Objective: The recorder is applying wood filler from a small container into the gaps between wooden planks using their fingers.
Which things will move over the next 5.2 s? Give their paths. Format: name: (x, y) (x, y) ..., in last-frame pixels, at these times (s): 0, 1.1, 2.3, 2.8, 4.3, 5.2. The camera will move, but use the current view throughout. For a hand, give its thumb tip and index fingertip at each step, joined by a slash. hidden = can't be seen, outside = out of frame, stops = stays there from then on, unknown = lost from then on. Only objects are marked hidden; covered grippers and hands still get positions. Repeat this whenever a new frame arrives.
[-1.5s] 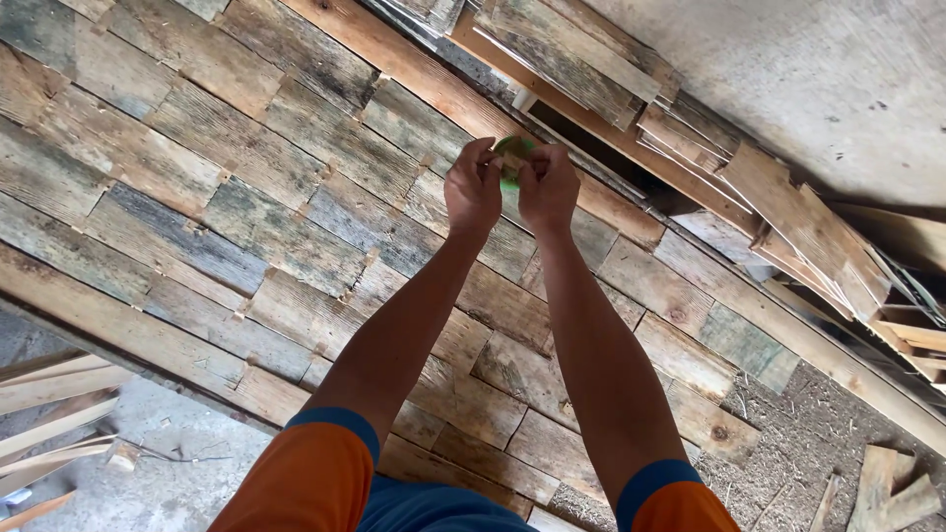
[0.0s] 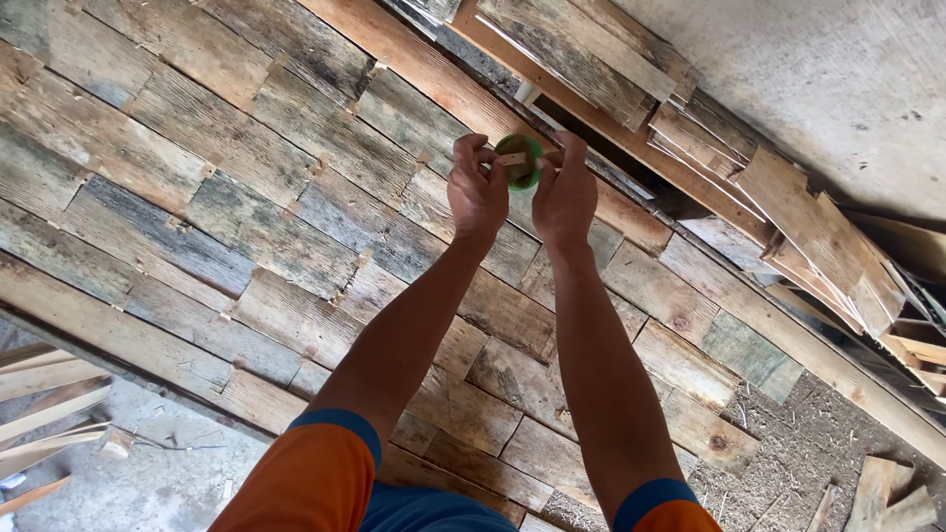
small brown tape strip: (511, 158) (478, 211) (482, 215) (481, 213) (483, 206) (491, 182)
left hand: (495, 151)/(488, 137) (464, 219)/(444, 212) (475, 266)/(484, 226) (472, 267)/(484, 226) (477, 264)/(481, 222) (456, 316)/(444, 292)
right hand: (541, 160)/(558, 133) (520, 204)/(519, 208) (486, 203)/(496, 209) (485, 204)/(503, 207) (486, 195)/(516, 190) (487, 204)/(513, 191)

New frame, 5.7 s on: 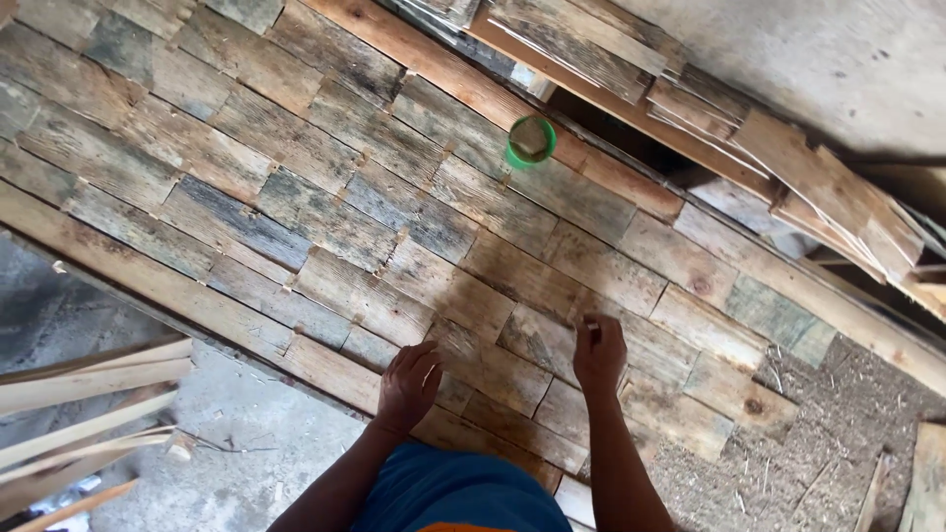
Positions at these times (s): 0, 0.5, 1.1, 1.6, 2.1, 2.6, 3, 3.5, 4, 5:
small brown tape strip: hidden hidden hidden (622, 356) (543, 370) (505, 351) (507, 289) (509, 198) (492, 166) (505, 165)
left hand: (441, 367)/(438, 356) (475, 397)/(475, 389) (489, 415)/(484, 407) (485, 417)/(482, 409) (542, 368)/(541, 372) (504, 334)/(505, 337) (502, 290)/(502, 289) (501, 194)/(500, 194) (489, 164)/(477, 141) (497, 168)/(486, 141)
right hand: (583, 323)/(588, 317) (638, 418)/(641, 410) (628, 358)/(633, 350) (623, 358)/(627, 357) (555, 377)/(557, 374) (512, 366)/(510, 360) (517, 296)/(514, 288) (513, 198)/(513, 195) (512, 163)/(525, 157) (518, 162)/(528, 140)

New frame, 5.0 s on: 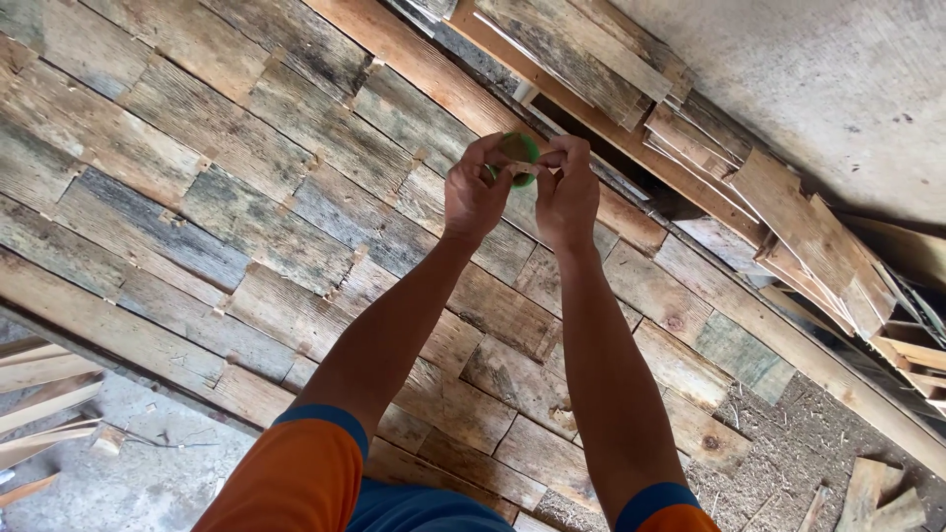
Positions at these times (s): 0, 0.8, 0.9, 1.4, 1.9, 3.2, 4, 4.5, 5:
small brown tape strip: (522, 167) (503, 161) (504, 163) (507, 197) (511, 281) (521, 276) (521, 265) (517, 270) (538, 255)
left hand: (511, 167)/(499, 132) (501, 163)/(481, 144) (499, 161)/(481, 144) (500, 204)/(477, 189) (517, 300)/(502, 284) (520, 326)/(527, 289) (522, 324)/(524, 286) (524, 327)/(524, 295) (502, 356)/(506, 330)
right hand: (539, 166)/(556, 141) (511, 153)/(536, 143) (513, 152)/(533, 146) (563, 181)/(560, 182) (535, 291)/(539, 291) (538, 274)/(549, 267) (534, 266)/(549, 264) (530, 280)/(553, 265) (565, 348)/(581, 328)

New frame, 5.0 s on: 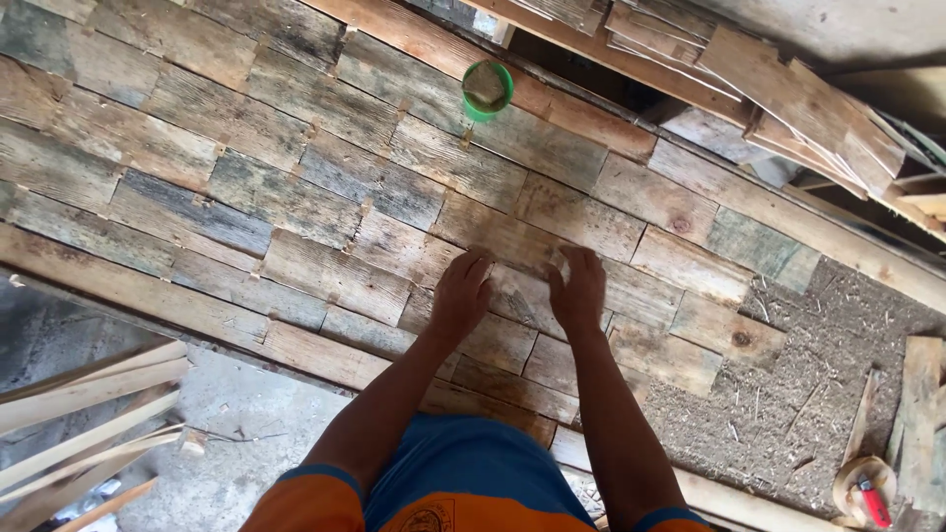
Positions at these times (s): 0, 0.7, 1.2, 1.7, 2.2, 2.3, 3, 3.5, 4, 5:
small brown tape strip: hidden hidden (610, 295) (541, 321) (511, 298) (504, 286) (493, 135) (482, 87) (489, 91) (476, 89)
left hand: (488, 281)/(487, 255) (486, 346)/(489, 334) (487, 357)/(487, 346) (524, 308)/(529, 314) (501, 297)/(497, 277) (499, 287)/(496, 271) (488, 133)/(482, 134) (474, 78)/(456, 79) (484, 84)/(457, 84) (465, 98)/(449, 75)
right hand: (549, 271)/(560, 248) (626, 320)/(629, 313) (607, 295)/(610, 292) (557, 335)/(559, 331) (524, 324)/(523, 304) (517, 305)/(521, 288) (502, 138)/(505, 138) (496, 84)/(507, 71) (498, 92)/(515, 76) (503, 81)/(511, 51)

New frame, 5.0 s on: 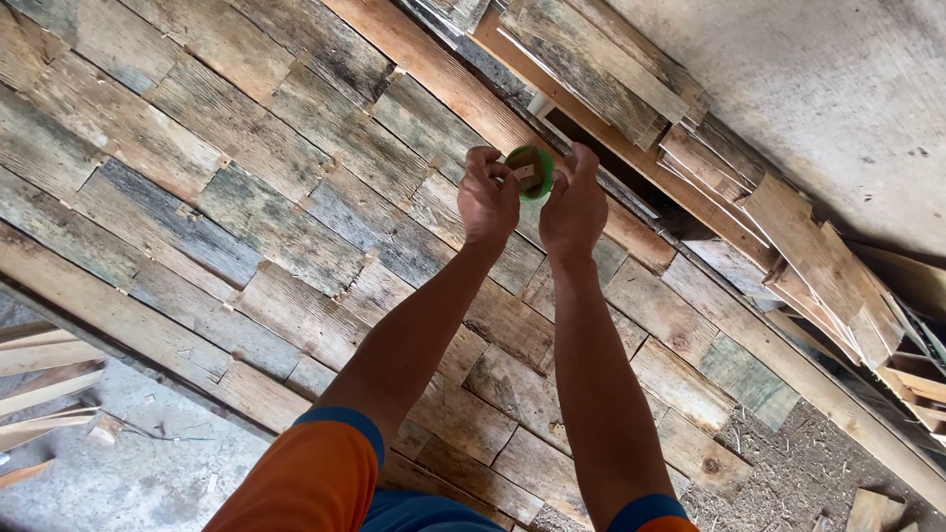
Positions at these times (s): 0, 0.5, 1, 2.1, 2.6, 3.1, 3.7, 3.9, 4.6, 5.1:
small brown tape strip: (523, 173) (511, 169) (519, 211) (554, 251) (554, 250) (553, 245) stops
left hand: (508, 178)/(497, 152) (508, 167)/(493, 150) (512, 214)/(491, 198) (529, 293)/(547, 259) (529, 291)/(546, 255) (530, 289)/(545, 257) (546, 290)/(549, 251) stops
right hand: (555, 175)/(572, 148) (524, 160)/(541, 154) (570, 194)/(565, 193) (558, 245)/(562, 242) (564, 238)/(567, 233) (551, 237)/(568, 237) stops

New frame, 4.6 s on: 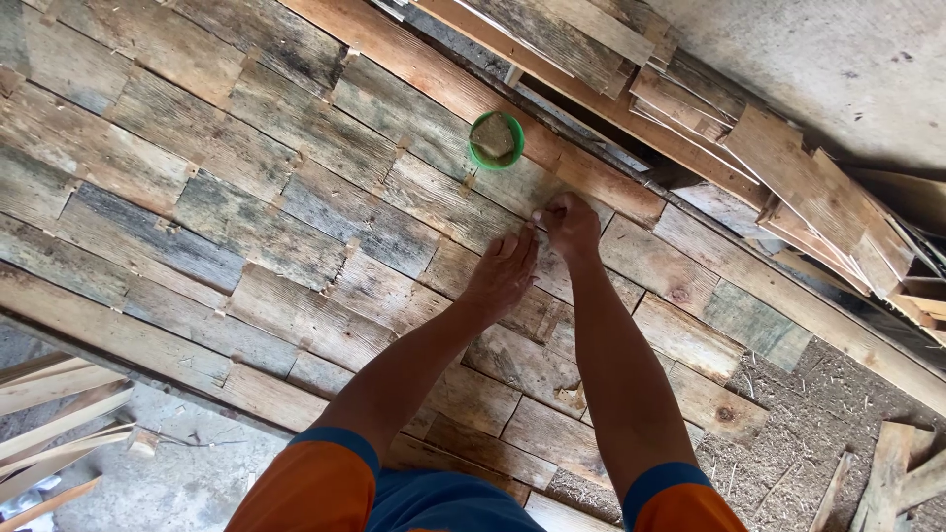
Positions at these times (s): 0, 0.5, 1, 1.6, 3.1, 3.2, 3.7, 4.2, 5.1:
small brown tape strip: (534, 222) (533, 222) (534, 222) (535, 219) (552, 218) stops
left hand: (533, 275)/(531, 230) (532, 278)/(532, 233) (536, 276)/(532, 231) (538, 283)/(535, 236) (344, 434)/(337, 449) (352, 426)/(345, 438) (361, 428)/(359, 425) (378, 461)/(366, 457) (427, 499)/(406, 476)
right hand: (535, 216)/(550, 211) (532, 217)/(553, 214) (531, 215)/(551, 213) (531, 213)/(552, 212) (642, 361)/(643, 359) (642, 377)/(640, 370) (606, 386)/(615, 373) (606, 384)/(608, 381) (590, 399)/(595, 385)

